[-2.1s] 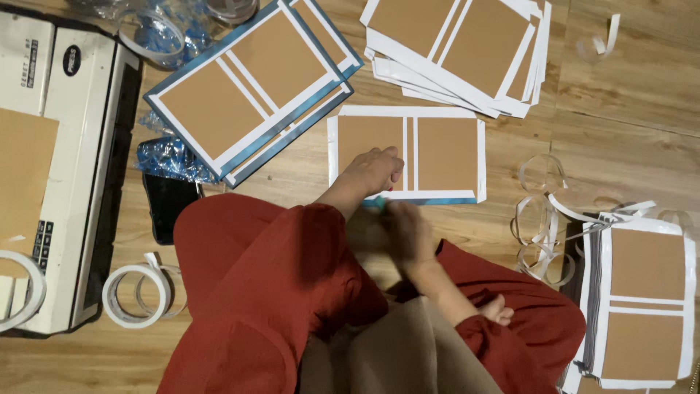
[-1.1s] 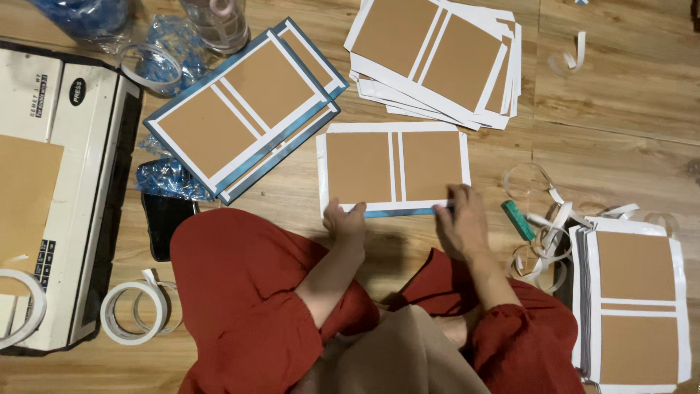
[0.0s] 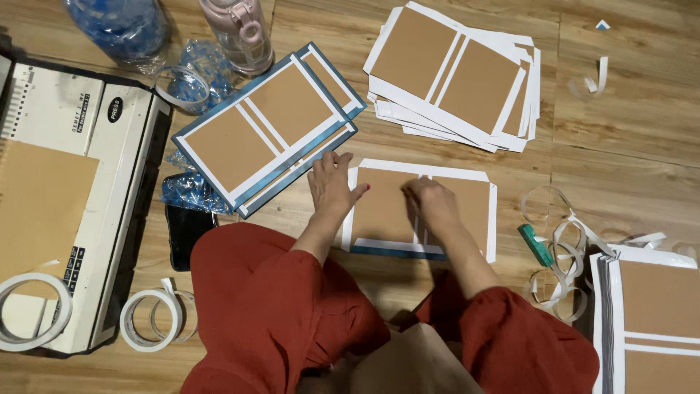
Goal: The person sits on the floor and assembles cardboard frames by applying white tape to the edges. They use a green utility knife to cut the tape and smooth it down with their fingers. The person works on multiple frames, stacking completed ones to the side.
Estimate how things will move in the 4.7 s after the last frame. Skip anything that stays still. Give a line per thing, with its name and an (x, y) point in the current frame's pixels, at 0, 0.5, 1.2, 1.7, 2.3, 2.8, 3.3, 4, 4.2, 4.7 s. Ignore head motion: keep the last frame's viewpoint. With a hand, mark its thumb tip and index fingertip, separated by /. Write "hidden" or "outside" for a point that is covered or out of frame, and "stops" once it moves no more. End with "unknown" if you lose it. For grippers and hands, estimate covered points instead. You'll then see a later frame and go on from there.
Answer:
cardboard cover with blue and white edges: (421, 211) (418, 207) (419, 205) (418, 208) (418, 204) (417, 203) (422, 206) (409, 227) (405, 234) (407, 237)
white tape backing strip: hidden hidden hidden hidden hidden (398, 148) (646, 238) (651, 220) stops
left hand: (364, 188)/(349, 157) (362, 188)/(350, 156) (364, 186)/(351, 157) (363, 186)/(352, 157) (363, 185)/(351, 156) (365, 187)/(351, 157) (377, 193)/(372, 157) (377, 218)/(381, 174) (371, 228)/(374, 185) (383, 210)/(382, 186)
right hand: (410, 196)/(407, 190) (367, 176)/(365, 165) (369, 166)/(371, 161) (368, 170)/(368, 163) (367, 165)/(367, 164) (416, 148)/(417, 147) (679, 236)/(691, 243) (449, 221)/(475, 199) (443, 227)/(469, 208) (450, 230)/(458, 217)

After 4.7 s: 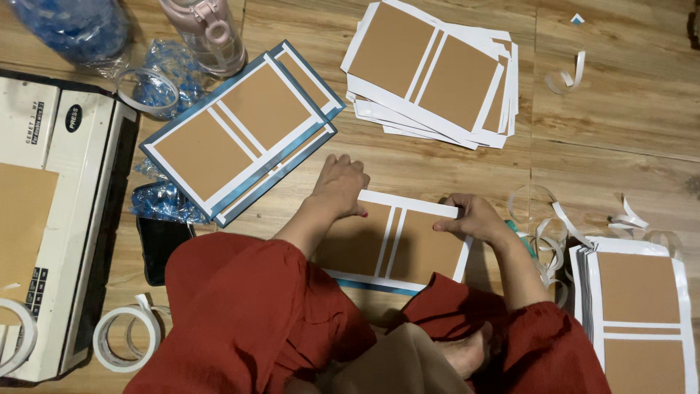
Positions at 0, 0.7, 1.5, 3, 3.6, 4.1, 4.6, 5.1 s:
cardboard cover with blue and white edges: (390, 241) (382, 215) (382, 221) (391, 216) (393, 216) (395, 216) (396, 205) (382, 197)
green utility knife: (522, 240) (522, 240) (522, 240) (427, 171) (332, 177) (457, 179) (556, 261) (556, 261)
left hand: (365, 215)/(363, 190) (360, 185)/(370, 168) (362, 192)/(369, 178) (363, 229)/(342, 183) (356, 206)/(341, 191) (361, 225)/(349, 190) (367, 242)/(367, 179) (341, 226)/(360, 162)
right hand: (433, 232)/(440, 218) (400, 204)/(403, 174) (405, 203)/(406, 187) (422, 179)/(429, 173) (336, 184)/(335, 175) (455, 187)/(464, 180) (499, 206)/(493, 186) (466, 201)/(466, 197)

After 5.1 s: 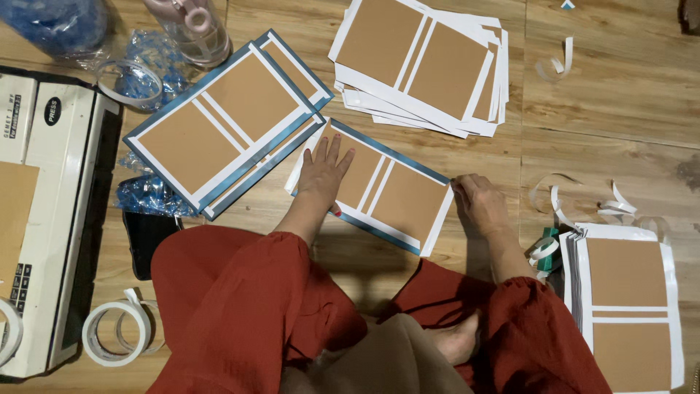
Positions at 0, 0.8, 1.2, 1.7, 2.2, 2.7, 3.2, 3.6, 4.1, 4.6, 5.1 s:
cardboard cover with blue and white edges: (373, 186) (375, 182) (379, 194) (390, 134) (387, 136) (385, 137) (384, 138) (380, 136) stops
white tape backing strip: hidden hidden hidden hidden hidden hidden (356, 217) (553, 218) hidden hidden hidden
left hand: (333, 217)/(350, 151) (335, 211)/(329, 151) (338, 215)/(305, 168) (361, 198)/(356, 198) (354, 208)/(355, 203) (352, 209)/(353, 205) (350, 208)/(352, 205) (348, 205)/(348, 203) (353, 205)/(352, 212) (364, 214)/(368, 210) (367, 209)/(367, 206)
right hand: (457, 190)/(458, 185) (446, 190)/(458, 174) (440, 196)/(447, 183) (424, 195)/(436, 183) (362, 219)/(366, 219) (360, 222)/(364, 224) (363, 218)/(364, 218) (582, 231)/(579, 230) (390, 224)/(388, 207) (390, 219)/(390, 213) (391, 210)/(388, 193)

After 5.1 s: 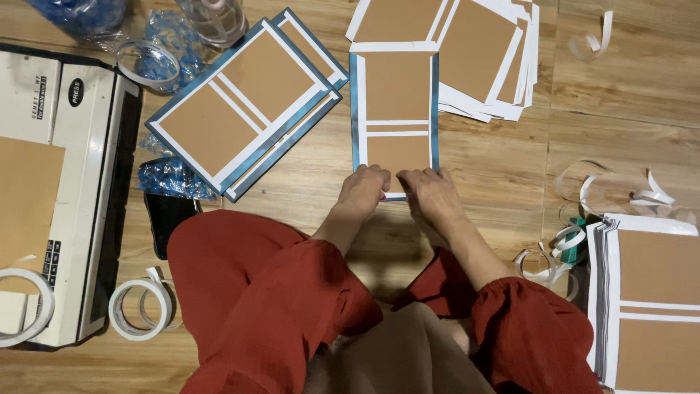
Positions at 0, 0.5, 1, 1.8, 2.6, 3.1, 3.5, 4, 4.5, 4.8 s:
green utility knife: (573, 240) (573, 240) (573, 240) (573, 240) (568, 195) (486, 170) (423, 187) (616, 192) (564, 163) (404, 199)
left hand: (382, 196)/(382, 193) (381, 194)/(381, 188) (378, 190)/(374, 182) (377, 190)/(372, 185) (379, 191)/(375, 186) (372, 188)/(368, 186) (369, 186)/(365, 185) (368, 186)/(370, 184) stops
right hand: (407, 196)/(404, 179) (420, 186)/(432, 169) (562, 235)/(578, 231) (557, 258)/(570, 263) (566, 203)/(581, 187) (483, 179)/(496, 169) (419, 199)/(425, 188) (596, 181)/(608, 188) (554, 183)/(560, 168) (406, 209)/(411, 195)

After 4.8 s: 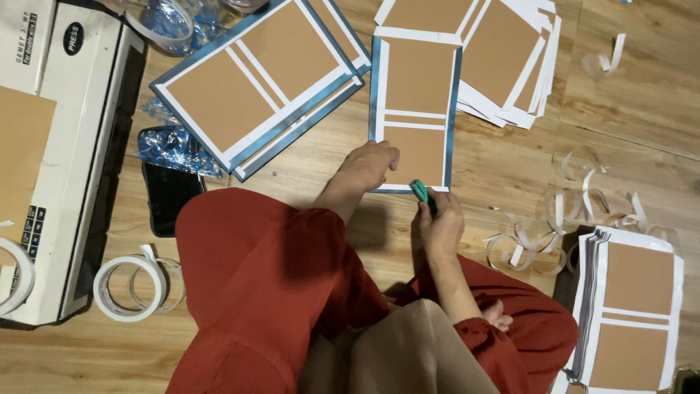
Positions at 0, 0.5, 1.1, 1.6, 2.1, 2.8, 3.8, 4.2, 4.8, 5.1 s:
cardboard cover with blue and white edges: (413, 115) (414, 114) (415, 114) (415, 124) (431, 131) (423, 126) (419, 126) stops
green utility knife: (421, 194) (371, 191) (399, 190) (506, 198) stops
left hand: (381, 178)/(388, 173) (379, 172)/(391, 169) (396, 159)/(394, 164) (387, 116)/(364, 99) (455, 115)/(485, 105) (361, 175)/(384, 168) (364, 173)/(383, 169) (369, 177)/(383, 168) (369, 174)/(384, 168) (373, 172)/(385, 168)
right hand: (420, 204)/(427, 191) (372, 199)/(378, 196) (407, 201)/(413, 192) (439, 174)/(451, 166) (504, 173)/(524, 154) (390, 198)/(396, 196) (381, 208)/(381, 197) (398, 207)/(399, 204) (379, 206)/(379, 203) (377, 206)/(381, 204)

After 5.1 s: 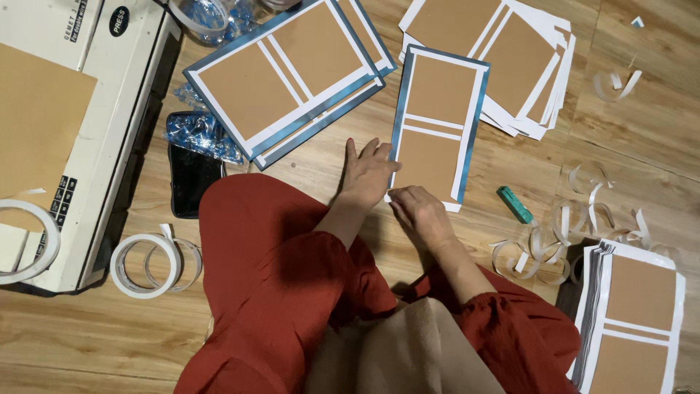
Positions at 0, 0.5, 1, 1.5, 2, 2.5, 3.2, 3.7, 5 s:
left hand: (388, 170)/(400, 167) (388, 170)/(400, 167) (388, 180)/(399, 167) (385, 177)/(399, 169) (387, 176)/(398, 169) (390, 192)/(400, 167) stops
right hand: (392, 202)/(395, 200) (425, 203)/(427, 202) (394, 222)/(389, 200) (458, 210)/(461, 207) (456, 213)/(459, 211) (456, 220)/(458, 215) (455, 214)/(456, 211) (453, 216)/(456, 213) (458, 220)/(460, 217)

